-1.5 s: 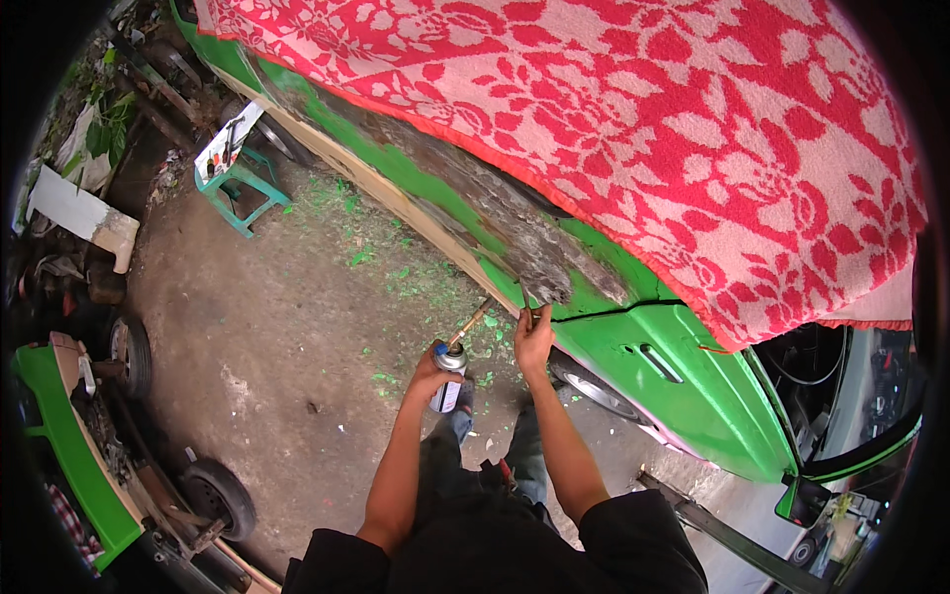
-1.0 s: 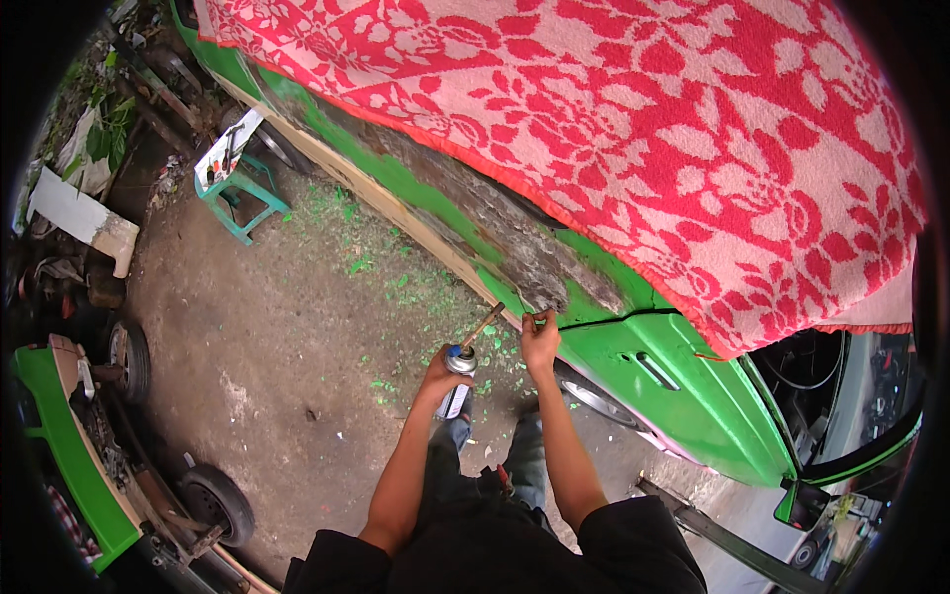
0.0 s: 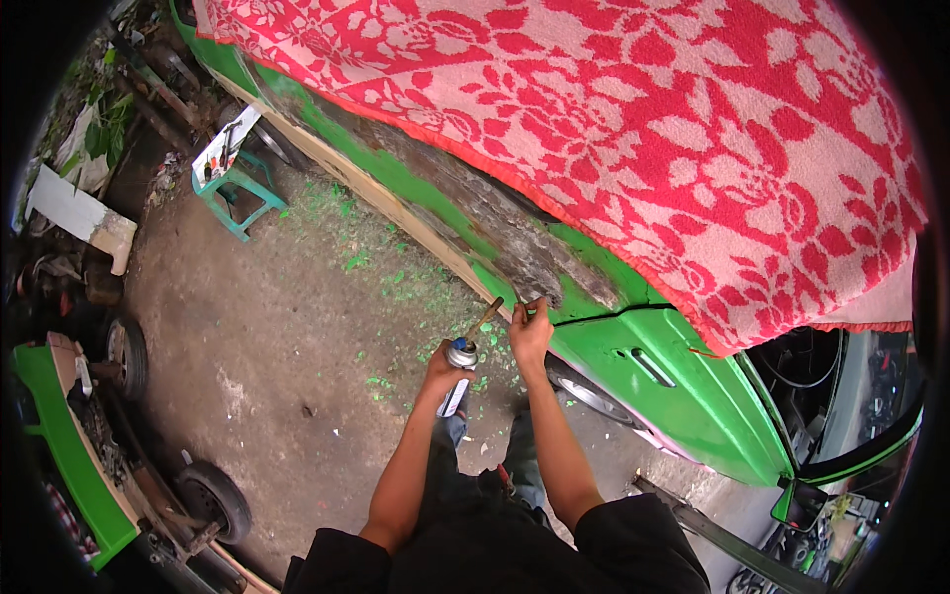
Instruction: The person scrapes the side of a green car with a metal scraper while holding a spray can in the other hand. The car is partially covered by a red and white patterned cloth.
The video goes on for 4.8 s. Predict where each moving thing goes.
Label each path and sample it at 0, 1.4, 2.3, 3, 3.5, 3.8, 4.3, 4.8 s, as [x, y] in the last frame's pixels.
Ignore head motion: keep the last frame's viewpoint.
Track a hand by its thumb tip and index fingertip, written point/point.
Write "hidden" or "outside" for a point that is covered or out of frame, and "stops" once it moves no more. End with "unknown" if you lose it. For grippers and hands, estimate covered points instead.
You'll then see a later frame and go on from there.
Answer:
spray can with torch nozzle: [460, 362] [462, 347] [452, 359] [452, 339] stops
metal scraper: [522, 307] [541, 340] [535, 327] [526, 305] [538, 317] stops
left hand: [473, 377]/[466, 349] [477, 354]/[470, 333] [467, 363]/[461, 347] [465, 343]/[461, 330] stops
right hand: [522, 306]/[531, 311] [549, 351]/[553, 355] [541, 337]/[544, 338] [532, 313]/[535, 314] stops

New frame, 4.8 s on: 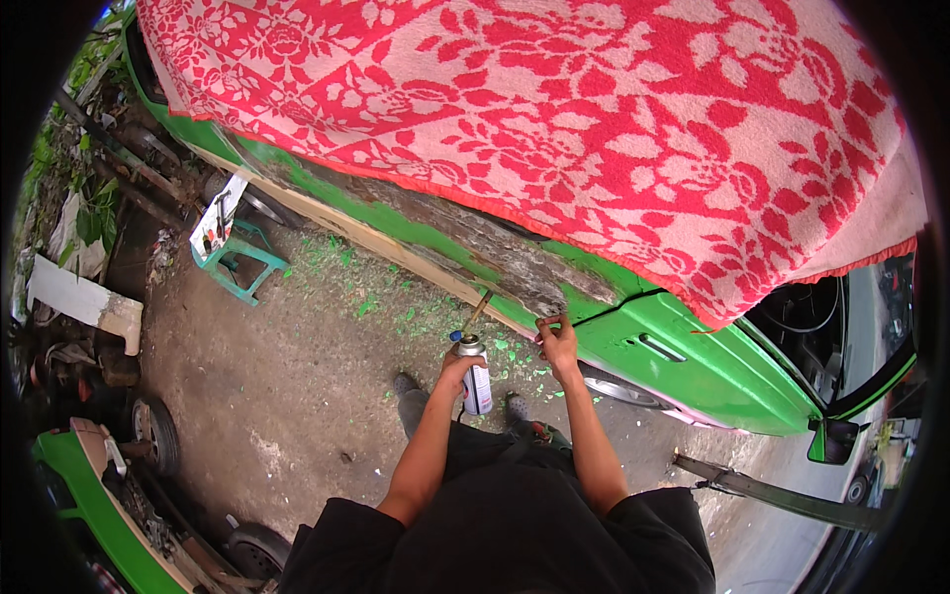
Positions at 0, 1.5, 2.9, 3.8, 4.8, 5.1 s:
spray can with torch nozzle: [471, 358] [478, 366] [476, 369] [467, 362] [452, 348] [447, 346]
metal scraper: [546, 324] [525, 311] [528, 313] [518, 306] [501, 297] [498, 295]
left hand: [484, 364]/[479, 349] [489, 374]/[484, 358] [487, 378]/[482, 360] [477, 373]/[473, 355] [459, 360]/[461, 344] [454, 358]/[455, 343]
right hand: [540, 322]/[545, 323] [522, 323]/[532, 323] [524, 324]/[535, 323] [511, 317]/[521, 315] [490, 313]/[504, 310] [489, 309]/[501, 306]

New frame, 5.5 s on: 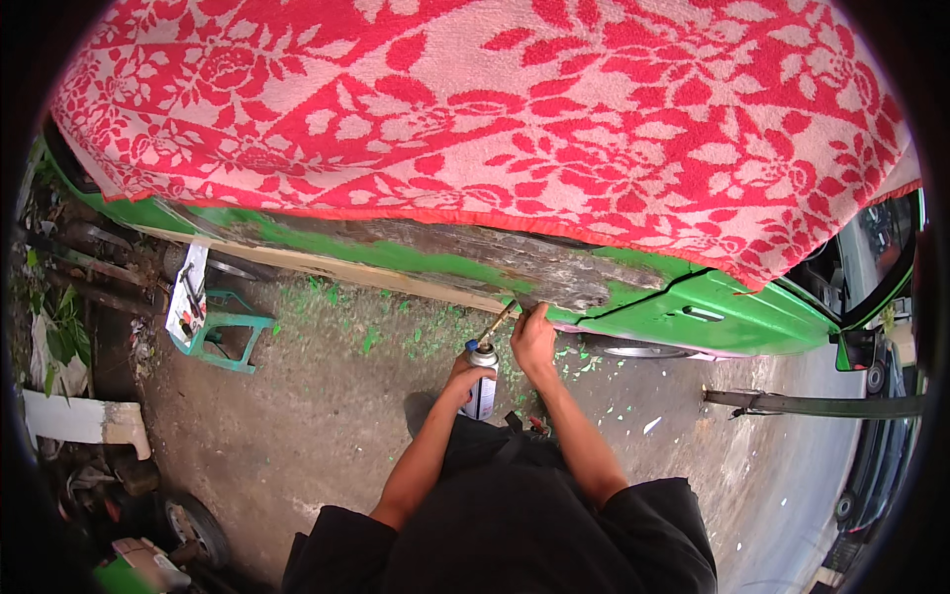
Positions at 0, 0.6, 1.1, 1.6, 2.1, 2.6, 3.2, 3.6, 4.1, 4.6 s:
spray can with torch nozzle: [482, 365] [477, 362] [470, 363] [482, 364] [522, 379] [506, 401] [495, 392] [491, 378] [473, 367] [470, 365]
metal scraper: [528, 303] [521, 301] [547, 304] [572, 314] [588, 321] [565, 311] [542, 322] [528, 307] [510, 298] [510, 300]
left hand: [493, 375]/[488, 358] [487, 375]/[485, 359] [480, 376]/[479, 360] [493, 375]/[489, 356] [537, 390]/[528, 373] [525, 405]/[510, 394] [513, 401]/[497, 386] [507, 385]/[494, 368] [487, 378]/[480, 359] [482, 374]/[477, 357]
right hand: [522, 318]/[533, 313] [518, 316]/[527, 312] [548, 311]/[556, 310] [573, 322]/[582, 318] [594, 330]/[600, 324] [559, 313]/[566, 309] [546, 323]/[556, 318] [525, 322]/[534, 304] [494, 329]/[502, 310] [492, 331]/[503, 307]

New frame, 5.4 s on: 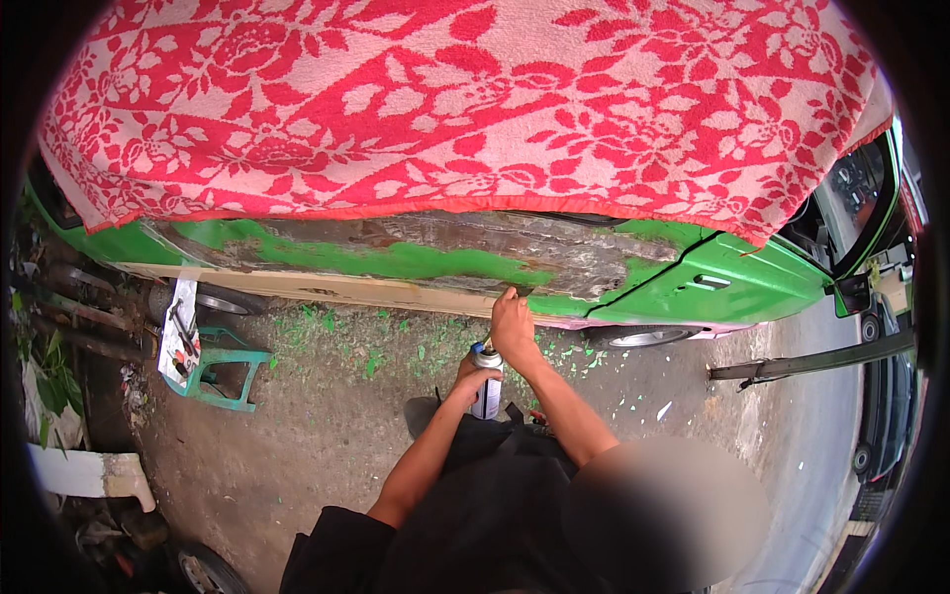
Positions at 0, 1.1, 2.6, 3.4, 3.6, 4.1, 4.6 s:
spray can with torch nozzle: [488, 365] [514, 375] [574, 379] [579, 373] [571, 381] [557, 414] [560, 414]
metal scraper: [521, 293] [607, 328] [593, 313] [633, 328] [624, 327] [577, 312] [578, 311]
left hand: [500, 377]/[496, 358] [532, 383]/[512, 368] [593, 380]/[568, 368] [596, 374]/[576, 364] [589, 382]/[570, 374] [577, 411]/[555, 407] [581, 414]/[561, 407]
right hand: [502, 324]/[512, 300] [610, 334]/[617, 326] [590, 319]/[596, 311] [630, 330]/[635, 326] [621, 331]/[626, 326] [579, 318]/[586, 312] [579, 318]/[585, 311]

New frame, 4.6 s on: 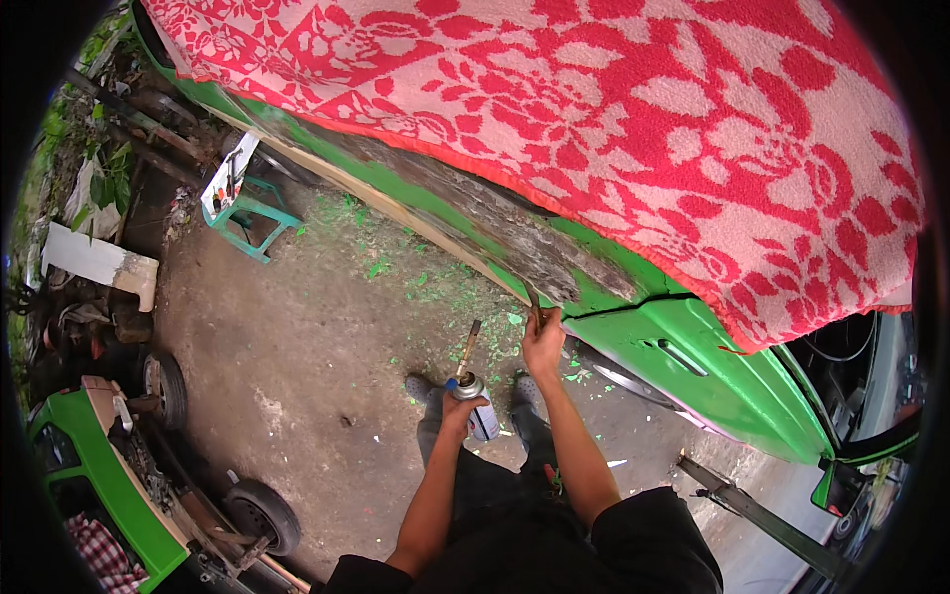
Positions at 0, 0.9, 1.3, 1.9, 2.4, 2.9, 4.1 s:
spray can with torch nozzle: [471, 391] [470, 381] [467, 376] [460, 374] [456, 370] stops
metal scraper: [534, 303] [537, 316] [538, 317] [527, 312] [512, 295] [519, 305] [506, 299]
left hand: [488, 402]/[478, 386] [489, 395]/[479, 377] [485, 388]/[474, 371] [477, 387]/[466, 370] [473, 383]/[462, 365] [471, 385]/[455, 364] [469, 380]/[455, 358]
right hand: [531, 310]/[542, 306] [531, 310]/[537, 310] [529, 311]/[535, 311] [519, 305]/[525, 303] [508, 293]/[514, 292] [513, 304]/[520, 302] [500, 294]/[508, 293]

